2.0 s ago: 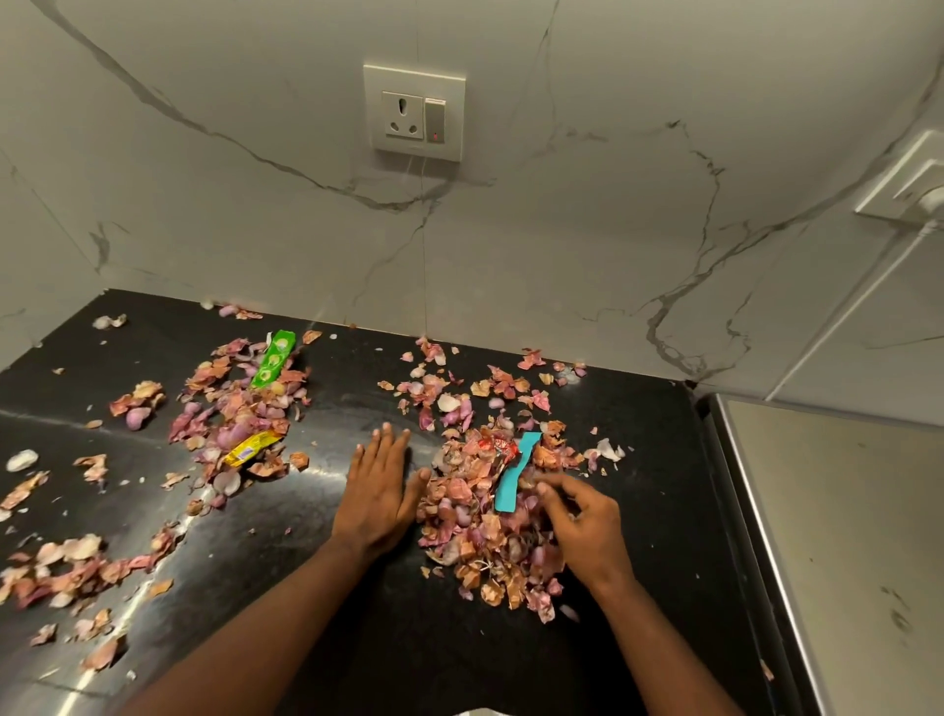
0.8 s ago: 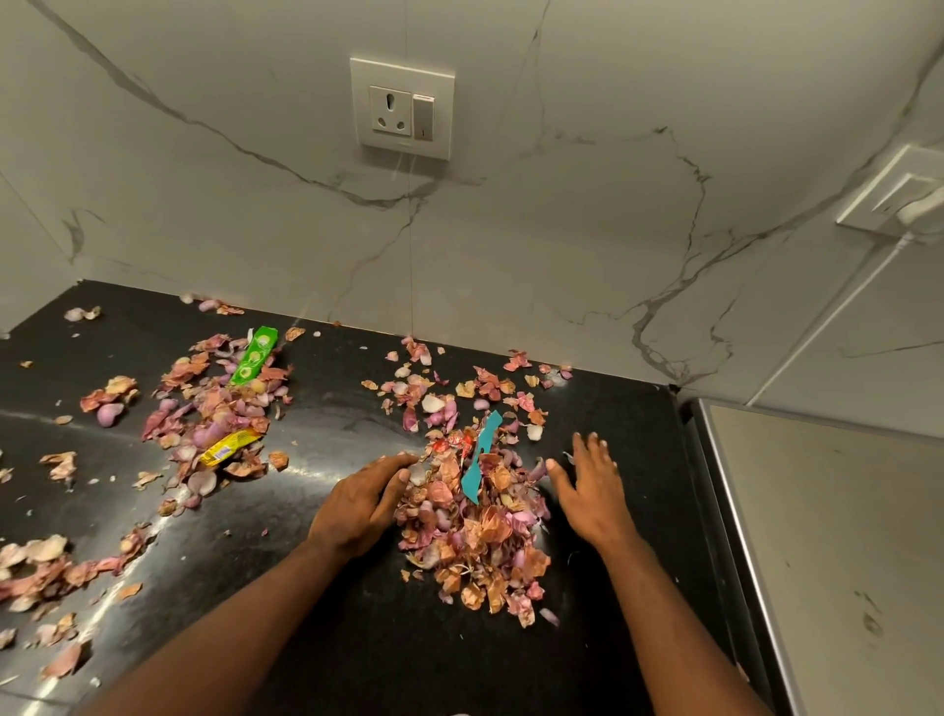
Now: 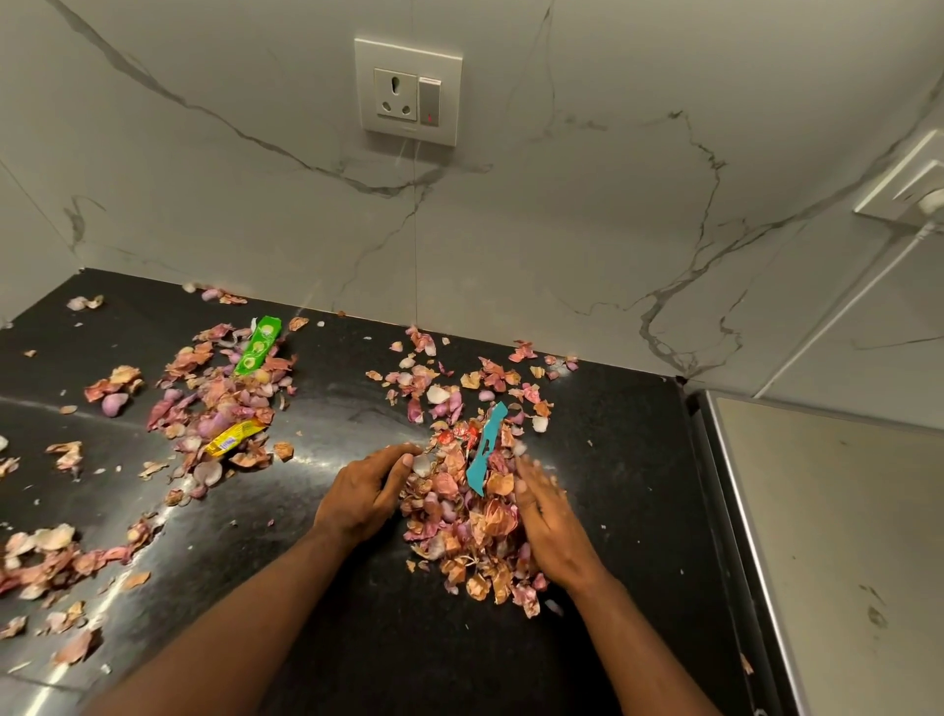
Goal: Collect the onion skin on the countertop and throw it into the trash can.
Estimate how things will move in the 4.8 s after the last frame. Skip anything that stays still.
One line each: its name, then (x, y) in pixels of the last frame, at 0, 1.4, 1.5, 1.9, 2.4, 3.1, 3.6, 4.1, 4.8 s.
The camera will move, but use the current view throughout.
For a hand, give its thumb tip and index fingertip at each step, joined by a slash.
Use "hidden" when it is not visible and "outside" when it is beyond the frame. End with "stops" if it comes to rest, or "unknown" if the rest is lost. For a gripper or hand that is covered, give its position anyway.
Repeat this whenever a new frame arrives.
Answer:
bunch of onion skins with a blue wrapper: (472, 509) (466, 501) (456, 499) (340, 586) outside outside outside outside outside
left hand: (408, 457)/(418, 446) (443, 454)/(449, 438) (433, 451)/(436, 433) (295, 557)/(289, 534) outside outside outside outside outside
right hand: (517, 483)/(516, 454) (464, 465)/(468, 448) (453, 460)/(454, 442) (318, 548)/(313, 523) outside outside unknown

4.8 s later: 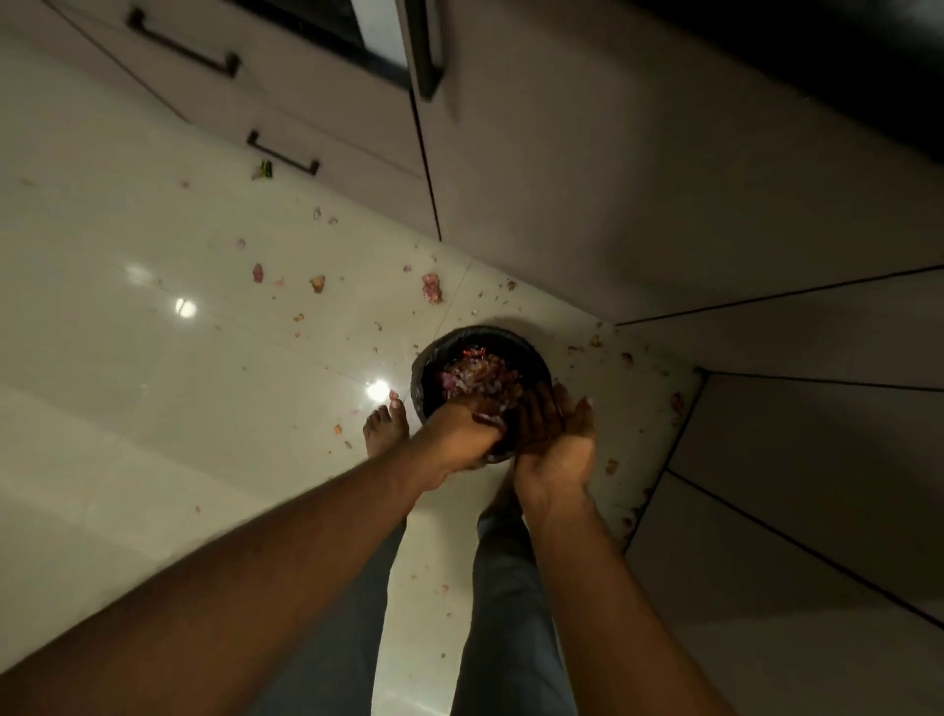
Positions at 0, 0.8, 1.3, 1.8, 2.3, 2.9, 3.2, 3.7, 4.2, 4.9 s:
left hand: (502, 430)/(499, 411) outside/(920, 617) outside outside outside outside outside outside outside outside
right hand: (580, 402)/(549, 386) outside outside outside outside outside outside outside outside outside

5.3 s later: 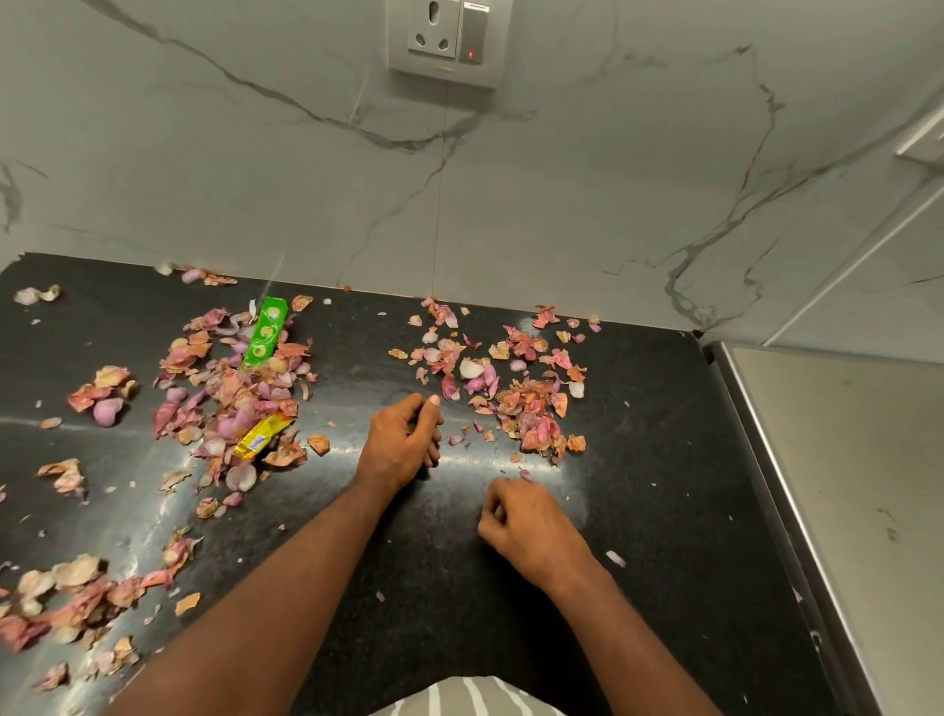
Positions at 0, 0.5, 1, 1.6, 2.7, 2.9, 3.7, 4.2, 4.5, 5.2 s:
left hand: (435, 400)/(437, 425) (438, 405)/(441, 430) (448, 411)/(441, 438) (451, 411)/(440, 439) (449, 410)/(440, 437) (451, 420)/(444, 431) (442, 342)/(384, 325) (450, 314)/(445, 307) (472, 308)/(434, 297) (501, 336)/(496, 328)
right hand: (488, 518)/(485, 518) (576, 476)/(575, 466) (616, 565)/(619, 560) (598, 439)/(596, 426) (596, 428)/(599, 431) (599, 436)/(597, 401) (572, 408)/(581, 387) stops

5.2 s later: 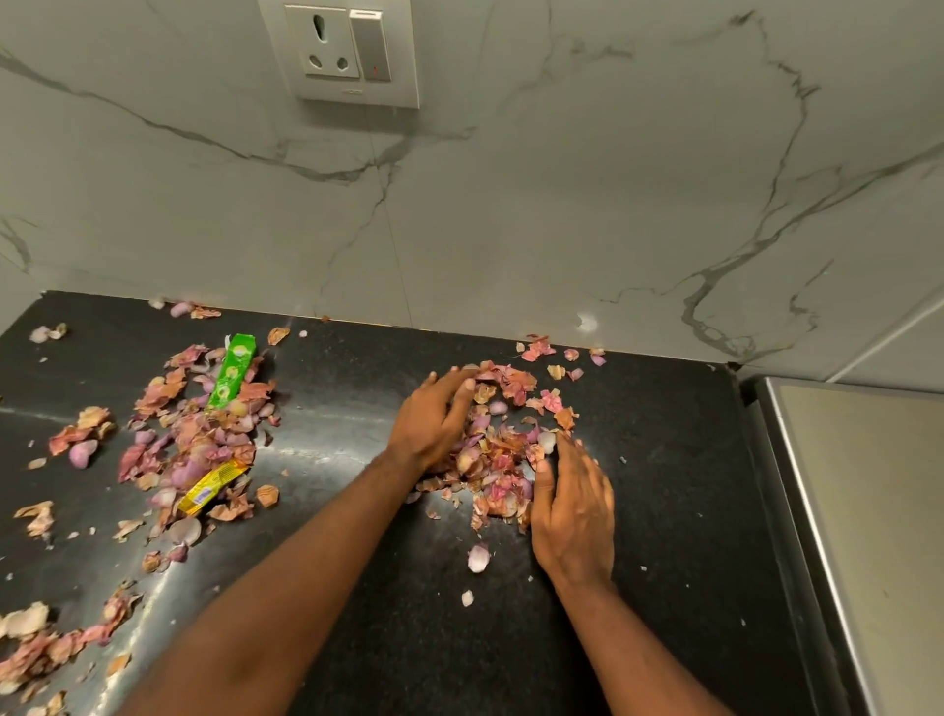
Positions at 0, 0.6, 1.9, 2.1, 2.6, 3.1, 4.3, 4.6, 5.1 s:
smaller bunch of pink onion skins: (499, 443) (493, 446) (489, 444) (490, 448) (490, 448) (490, 448) (484, 462) stops
left hand: (468, 381)/(472, 365) (452, 414)/(445, 389) (447, 391)/(440, 406) (449, 390)/(440, 406) (443, 388)/(436, 404) (444, 388)/(437, 404) (441, 385)/(437, 405) stops
right hand: (546, 464)/(562, 439) (545, 465)/(558, 440) (553, 355)/(535, 375) (542, 366)/(532, 359) (500, 344)/(490, 354) (539, 336)/(528, 350) (531, 463)/(512, 419) (595, 443)/(628, 409) (558, 450)/(568, 415)

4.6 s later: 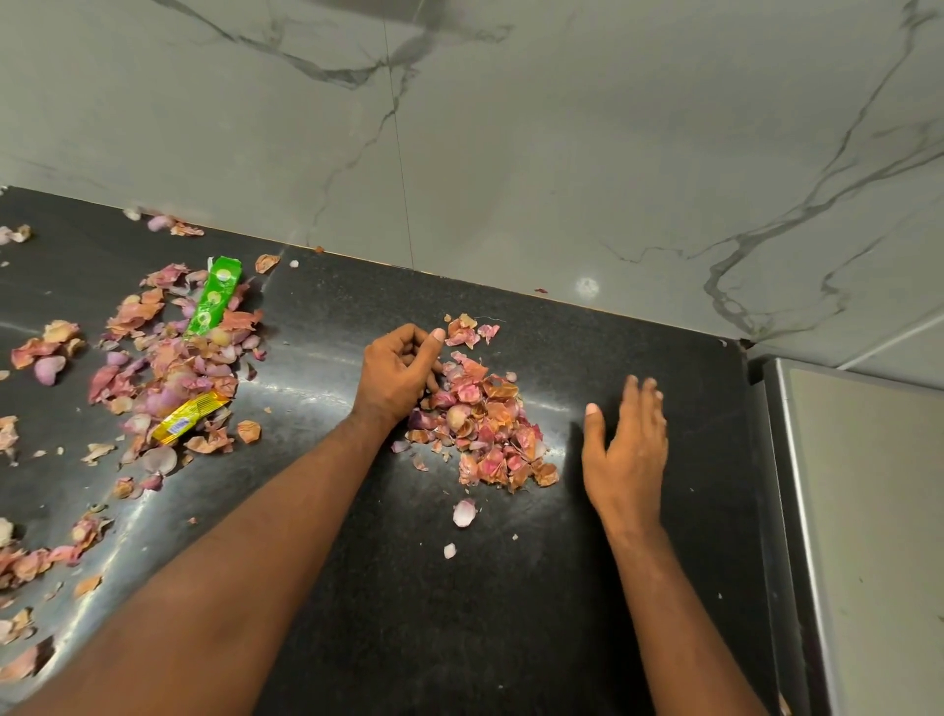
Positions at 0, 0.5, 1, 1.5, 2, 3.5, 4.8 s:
smaller bunch of pink onion skins: (479, 419) (480, 420) (479, 417) (472, 416) (468, 408) (475, 417) (423, 490)
left hand: (438, 334)/(436, 355) (436, 329)/(434, 355) (436, 331)/(435, 354) (434, 330)/(436, 354) (429, 322)/(435, 352) (442, 359)/(440, 329) (412, 456)/(420, 436)
right hand: (595, 408)/(634, 377) (558, 413)/(572, 378) (446, 571)/(423, 569) (531, 435)/(516, 416) (439, 439)/(536, 372) (517, 360)/(525, 333) (426, 459)/(425, 435)

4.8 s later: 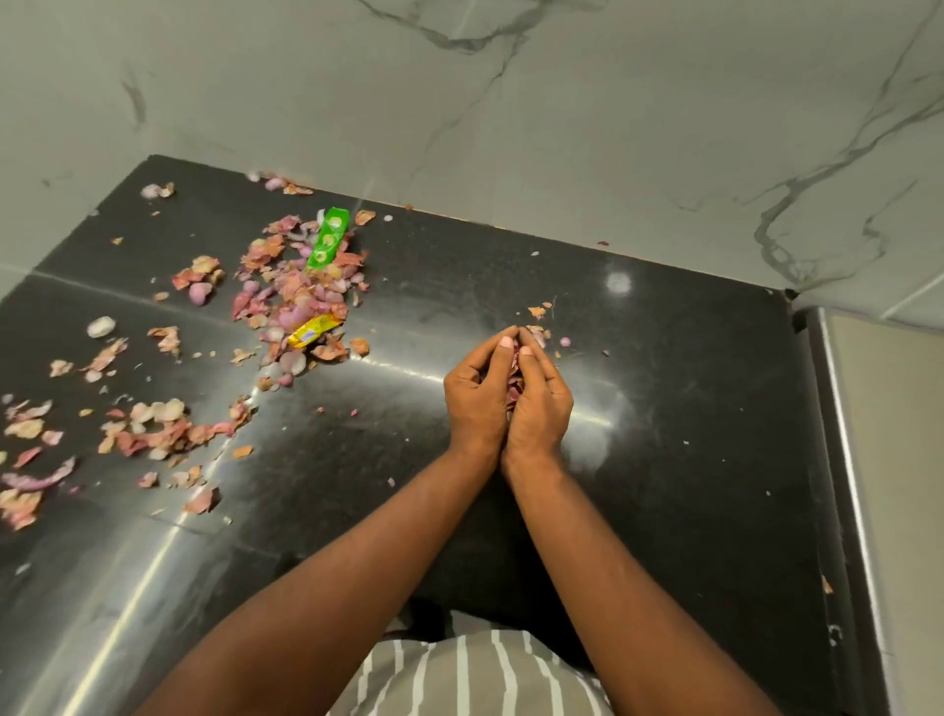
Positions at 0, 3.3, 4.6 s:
smaller bunch of pink onion skins: (512, 387) outside outside
left hand: (510, 350)/(515, 335) outside outside
right hand: (519, 355)/(517, 337) outside (363, 685)/outside

